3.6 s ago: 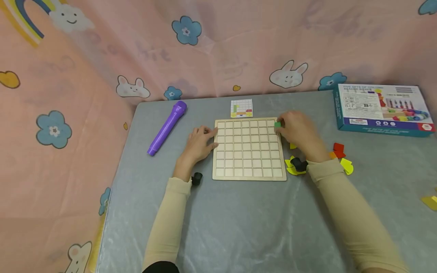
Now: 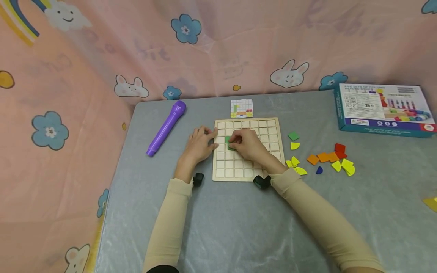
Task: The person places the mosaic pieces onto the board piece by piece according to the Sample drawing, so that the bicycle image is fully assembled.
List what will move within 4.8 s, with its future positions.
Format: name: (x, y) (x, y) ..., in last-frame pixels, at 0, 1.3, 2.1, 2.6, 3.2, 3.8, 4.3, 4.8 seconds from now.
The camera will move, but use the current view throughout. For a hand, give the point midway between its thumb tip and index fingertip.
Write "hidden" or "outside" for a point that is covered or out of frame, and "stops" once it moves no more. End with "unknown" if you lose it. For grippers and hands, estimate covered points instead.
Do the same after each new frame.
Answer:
green square tile: (294, 136) hidden (293, 135) (262, 136) (229, 154) stops
right hand: (235, 145) (271, 133) (297, 135) (267, 134) (232, 152) (237, 154) (273, 141) (301, 142)

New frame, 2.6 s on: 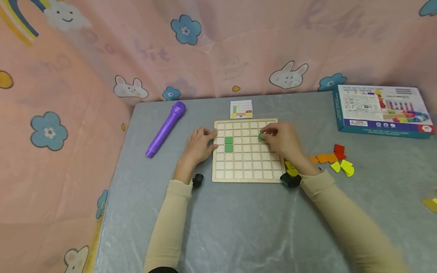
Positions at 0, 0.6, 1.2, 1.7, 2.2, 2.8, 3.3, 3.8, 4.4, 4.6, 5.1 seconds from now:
green square tile: (262, 136) (228, 155) stops
yellow quarter-circle tile: (294, 147) (294, 147) (294, 147) (294, 147) (294, 147) (292, 146) (274, 137) (247, 134) (237, 141) stops
right hand: (266, 135) (232, 153) (236, 155) (273, 142) (300, 143) (296, 147) (276, 139) (251, 133) (241, 138) (241, 139) (256, 144)

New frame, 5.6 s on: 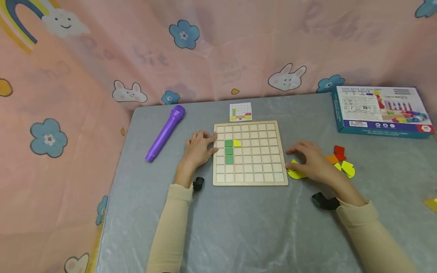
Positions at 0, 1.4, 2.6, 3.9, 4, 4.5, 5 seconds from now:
yellow quarter-circle tile: (294, 162) (261, 160) (220, 170) stops
yellow quarter-circle tile: (289, 165) (289, 165) (289, 165) (290, 166) (290, 166) (286, 165) (250, 162)
right hand: (290, 159) (266, 157) (226, 168) (289, 167) (290, 167) (287, 166) (255, 164)

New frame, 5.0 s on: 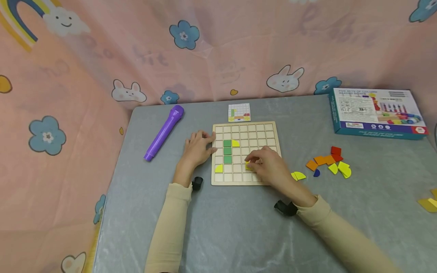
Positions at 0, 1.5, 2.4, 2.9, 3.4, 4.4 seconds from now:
yellow quarter-circle tile: (248, 162) (227, 169) stops
yellow quarter-circle tile: (300, 176) (300, 176) (300, 176) (300, 176) (266, 169) (227, 177)
right hand: (253, 164) (253, 164) (300, 178) (301, 175) (270, 170) (234, 175)

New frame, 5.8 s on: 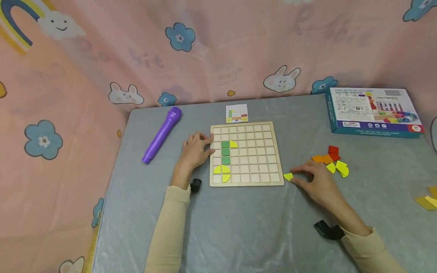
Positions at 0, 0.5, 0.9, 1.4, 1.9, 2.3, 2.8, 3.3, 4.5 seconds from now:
yellow quarter-circle tile: (288, 177) (278, 174) (245, 174) (219, 179) stops
right hand: (295, 176) (284, 174) (252, 174) (225, 176) (224, 177) (223, 178) (224, 176) (243, 169) (311, 165)

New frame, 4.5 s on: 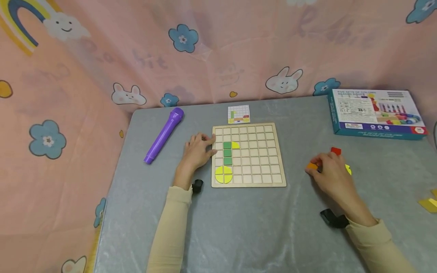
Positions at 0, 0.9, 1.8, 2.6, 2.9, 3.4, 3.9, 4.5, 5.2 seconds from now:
orange square tile: (311, 167) (251, 160) (237, 169) stops
orange square tile: (320, 161) (320, 161) (320, 161) (320, 161) (320, 160) (318, 161) (283, 158) (252, 167) (247, 170)
right hand: (313, 166) (254, 160) (241, 171) (301, 156) (318, 159) (319, 161) (285, 159) (256, 169) (251, 170)

